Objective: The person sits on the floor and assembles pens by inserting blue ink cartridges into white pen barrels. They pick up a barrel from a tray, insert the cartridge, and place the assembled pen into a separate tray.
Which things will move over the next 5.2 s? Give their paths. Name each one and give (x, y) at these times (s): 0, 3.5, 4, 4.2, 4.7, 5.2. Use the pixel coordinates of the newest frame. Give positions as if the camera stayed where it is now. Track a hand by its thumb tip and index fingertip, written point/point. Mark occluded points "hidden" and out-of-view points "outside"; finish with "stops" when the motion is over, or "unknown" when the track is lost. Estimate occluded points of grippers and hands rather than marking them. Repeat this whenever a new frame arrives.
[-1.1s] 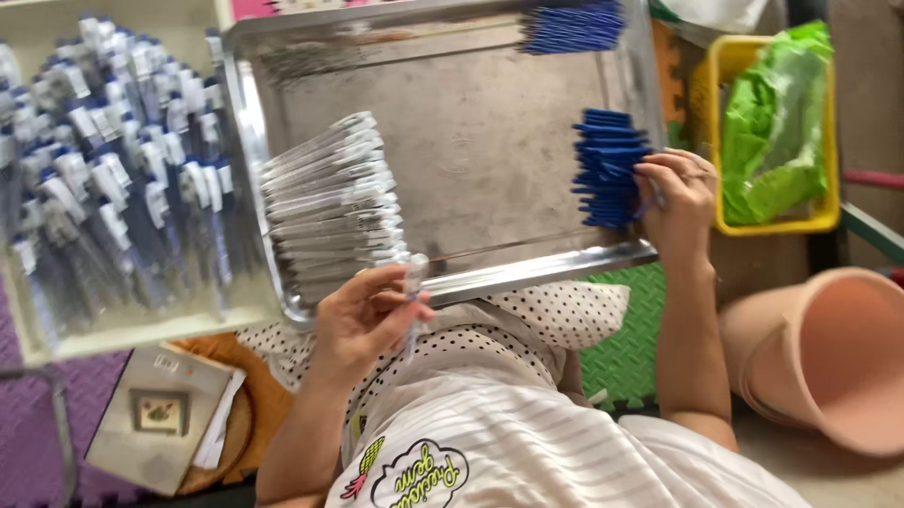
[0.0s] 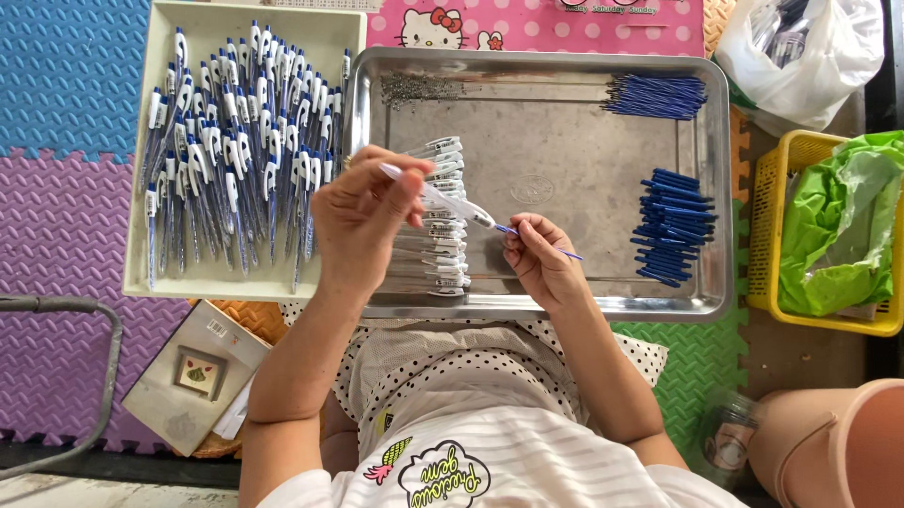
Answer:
thin blue ink cartridge: (541, 243) (466, 226) (365, 229) (525, 227) (585, 273) (537, 330)
clear pen barrel with white clip: hidden hidden hidden (297, 198) (352, 253) (450, 290)
dark blue pen plunger: hidden hidden hidden (305, 153) (321, 200) (442, 254)
thin blue ink cartridge: hidden hidden hidden hidden (361, 268) (457, 308)
left hand: (416, 179)/(424, 175) outside (311, 207)/(298, 193) (305, 201)/(293, 184) (353, 251)/(336, 213) (462, 307)/(445, 263)
right hand: (526, 226)/(515, 219) (433, 244)/(429, 218) (330, 311)/(249, 213) (540, 242)/(478, 213) (556, 283)/(552, 278) (475, 303)/(489, 318)

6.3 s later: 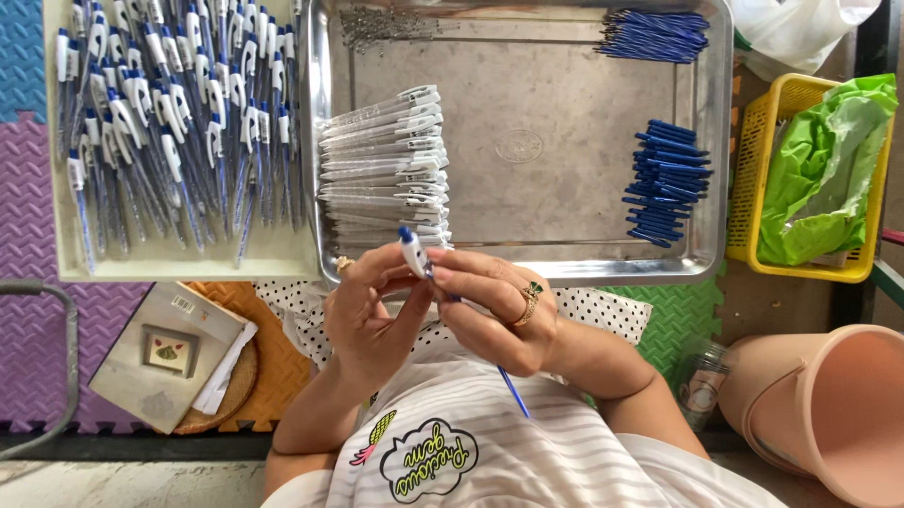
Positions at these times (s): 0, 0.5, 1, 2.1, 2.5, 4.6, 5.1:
thin blue ink cartridge: (490, 353) (551, 221) (583, 160) (737, 206) (520, 209) hidden (721, 10)
clear pen barrel with white clip: (422, 271) (444, 274) (454, 314) (467, 281) (445, 211) (352, 13) (315, 32)
dark blue pen plunger: (408, 238) (445, 229) (498, 200) hidden hidden hidden hidden
thin blue ink cartridge: hidden (443, 294) (449, 337) (459, 294) (445, 211) hidden (653, 25)
left hand: (435, 279)/(407, 243) (453, 297)/(444, 251) (456, 328)/(466, 275) (472, 289)/(472, 249) (399, 238)/(397, 193) (363, 22)/(357, 24) outside
right hand: (433, 291)/(435, 311) (544, 190)/(479, 195) (520, 154)/(507, 153) (695, 184)/(699, 171) (495, 188)/(482, 186) outside (679, 23)/(670, 6)

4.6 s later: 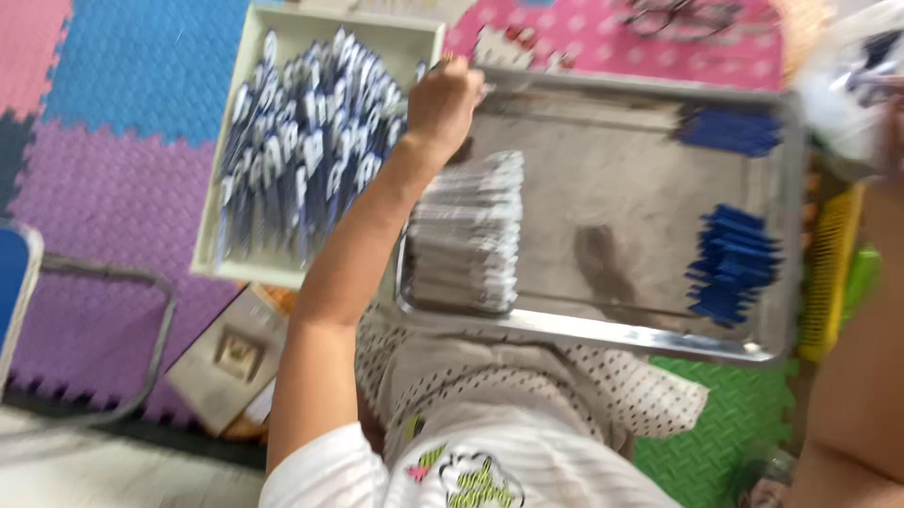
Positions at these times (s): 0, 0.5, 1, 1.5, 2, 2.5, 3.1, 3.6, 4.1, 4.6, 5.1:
thin blue ink cartridge: hidden (793, 117) (524, 235) (530, 212) (609, 263) (628, 302) (679, 289) (651, 347) (607, 386) (600, 395) (587, 395)
clear pen barrel with white clip: (466, 90) (443, 102) (455, 218) hidden hidden hidden hidden hidden hidden hidden hidden
clear pen barrel with white clip: hidden hidden hidden hidden (340, 231) (527, 279) (523, 302) (536, 322) (526, 324) (516, 330) (511, 325)
dark blue pen plunger: hidden hidden hidden hidden hidden hidden (515, 259) (522, 285) (513, 307) (497, 318) (491, 311)
thin blue ink cartridge: hidden hidden hidden hidden (337, 237) (516, 291) (528, 318) (546, 338) hidden hidden hidden
left hand: (473, 97)/(468, 98) (468, 36)/(484, 39) (385, 203)/(410, 176) (302, 233)/(275, 221) (329, 264)/(331, 245) (476, 324)/(490, 307) (535, 316)/(539, 286) (549, 338)/(550, 304) (541, 340)/(537, 314) (533, 344)/(532, 317) (532, 336)/(521, 316)
right hand: (846, 100)/(856, 90) (751, 124)/(742, 109) (490, 240)/(480, 219) (494, 221)/(493, 217) (579, 262)/(559, 248) (606, 296)/(583, 254) (682, 292)/(657, 291) (571, 335)/(594, 338) (551, 340)/(552, 342) (561, 357)/(549, 353) (552, 345)/(541, 350)

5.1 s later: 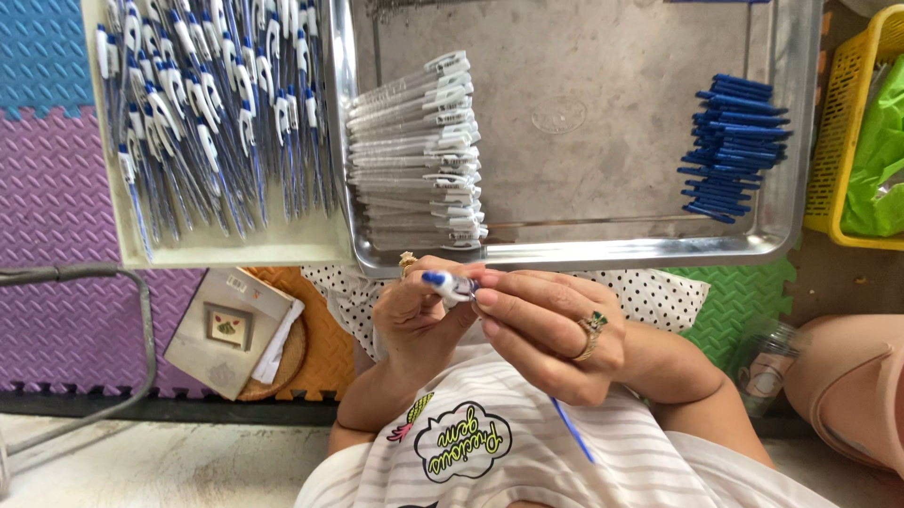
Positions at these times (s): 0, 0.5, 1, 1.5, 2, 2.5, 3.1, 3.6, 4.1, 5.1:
thin blue ink cartridge: (541, 384) (635, 229) (712, 158) (701, 219) (823, 213) (571, 212) (558, 212) (616, 229) (768, 31) (478, 131)
clear pen barrel with white clip: (460, 291) (499, 274) (506, 292) (458, 279) (490, 268) (491, 216) (410, 173) (454, 225) outside (375, 101)
dark blue pen plunger: (435, 279) (513, 221) (594, 170) hidden hidden hidden hidden hidden hidden hidden
thin blue ink cartridge: hidden (498, 295) (495, 318) (492, 283) (489, 251) (487, 222) (408, 177) (523, 213) outside hidden
left hand: (487, 299)/(471, 278) (515, 293)/(516, 270) (508, 305)/(521, 284) (470, 281)/(480, 256) (501, 280)/(512, 256) (474, 248)/(479, 210) (379, 175)/(391, 158) (493, 222)/(495, 213) outside (317, 104)/(296, 103)
right hand: (494, 329)/(484, 334) (566, 228)/(547, 196) (629, 128)/(608, 131) (660, 205)/(656, 198) (801, 159)/(780, 135) (544, 182)/(527, 182) (547, 200)/(534, 193) (563, 212)/(559, 201) (730, 14)/(730, 13) (435, 119)/(416, 104)

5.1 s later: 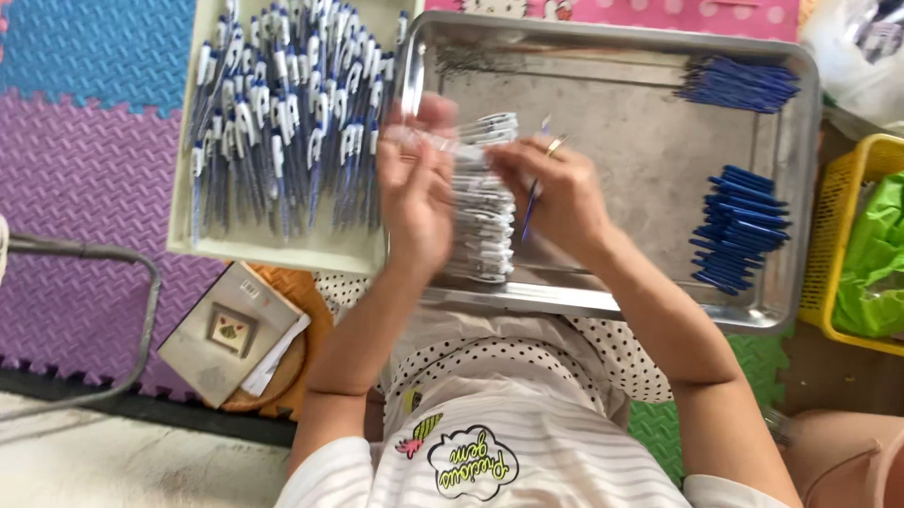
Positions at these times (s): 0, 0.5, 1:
thin blue ink cartridge: (535, 183) (517, 167) (602, 214)
left hand: (412, 139)/(393, 134) (324, 206)/(300, 186) (362, 205)/(350, 166)
right hand: (499, 167)/(488, 153) (481, 174)/(479, 161) (585, 191)/(545, 206)

